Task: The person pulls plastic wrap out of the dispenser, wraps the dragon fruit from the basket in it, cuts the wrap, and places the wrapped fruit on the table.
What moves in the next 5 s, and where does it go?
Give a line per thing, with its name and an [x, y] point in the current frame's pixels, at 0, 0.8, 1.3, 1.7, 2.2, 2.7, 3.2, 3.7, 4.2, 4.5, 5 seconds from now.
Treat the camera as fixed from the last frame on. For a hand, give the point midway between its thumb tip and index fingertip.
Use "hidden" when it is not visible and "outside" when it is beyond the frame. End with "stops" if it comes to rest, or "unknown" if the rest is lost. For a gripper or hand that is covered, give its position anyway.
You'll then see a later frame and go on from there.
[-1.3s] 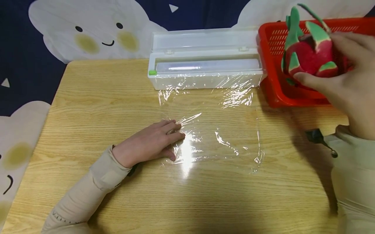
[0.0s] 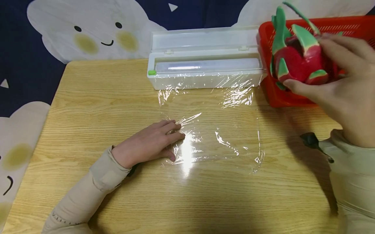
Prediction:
red and green dragon fruit: [299, 60] [286, 70] [273, 77] [266, 81] [259, 87] [249, 96] [237, 107] [227, 119] [221, 125] [219, 128] [217, 132]
right hand: [304, 61] [290, 68] [276, 79] [268, 84] [260, 93] [251, 104] [238, 115] [231, 128] [225, 136] [225, 138] [225, 141]

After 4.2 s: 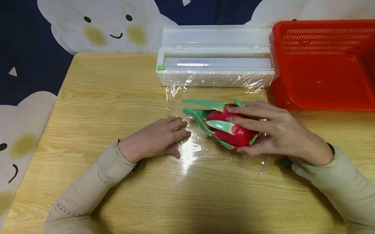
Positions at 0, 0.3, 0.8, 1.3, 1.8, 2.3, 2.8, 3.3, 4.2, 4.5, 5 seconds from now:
red and green dragon fruit: [231, 125] [229, 128] [228, 132] [229, 133] [227, 134] [226, 135] stops
left hand: [187, 147] [186, 147] [186, 146] [188, 145] [186, 146] [185, 146] [183, 147] [182, 147] [178, 144] [179, 145] [180, 149]
right hand: [235, 136] [235, 139] [235, 142] [236, 142] [235, 144] [234, 145] [232, 147] [232, 146] [232, 144] [232, 144] [235, 144]

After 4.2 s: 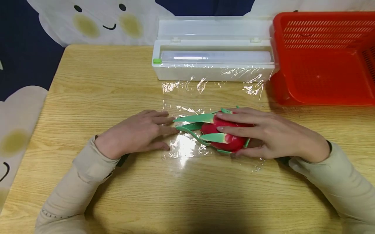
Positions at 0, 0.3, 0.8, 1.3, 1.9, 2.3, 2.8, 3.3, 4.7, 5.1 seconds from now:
left hand: [175, 141] [176, 142] [178, 146] [179, 151] [182, 151] [185, 152] [182, 159] [179, 162] [178, 155] [179, 156]
right hand: [230, 142] [231, 142] [234, 141] [239, 139] [253, 130] [256, 139] [257, 160] [254, 168] [253, 161] [256, 160]

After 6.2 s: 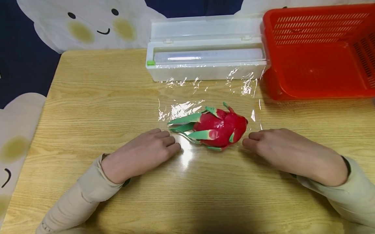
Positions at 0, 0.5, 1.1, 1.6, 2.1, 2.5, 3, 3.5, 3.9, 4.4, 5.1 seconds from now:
left hand: [172, 149] [173, 148] [176, 146] [178, 143] [178, 137] [179, 133] [181, 123] [184, 119] [186, 117] stops
right hand: [257, 151] [260, 148] [258, 145] [257, 142] [254, 141] [249, 139] [247, 137] [247, 138] [246, 138] stops

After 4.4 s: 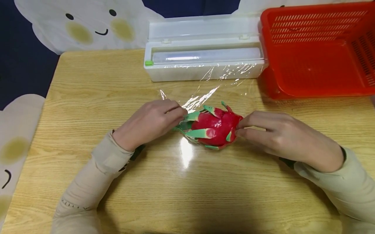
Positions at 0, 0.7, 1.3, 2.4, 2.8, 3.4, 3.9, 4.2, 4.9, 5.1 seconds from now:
left hand: [185, 118] [186, 118] [187, 120] [187, 122] [186, 123] [186, 124] [189, 126] stops
right hand: [242, 137] [241, 138] [240, 134] [238, 131] [239, 134] [232, 136] [230, 140] [231, 139] [234, 134] [235, 133]

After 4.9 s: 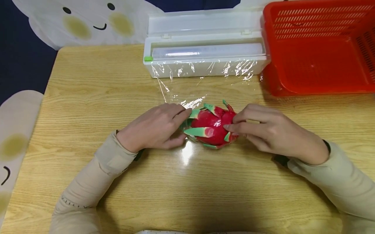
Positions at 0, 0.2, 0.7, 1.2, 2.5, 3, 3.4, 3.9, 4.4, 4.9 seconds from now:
right hand: [235, 132] [236, 131] [234, 130] [231, 136] [228, 136] [229, 131] [230, 128] stops

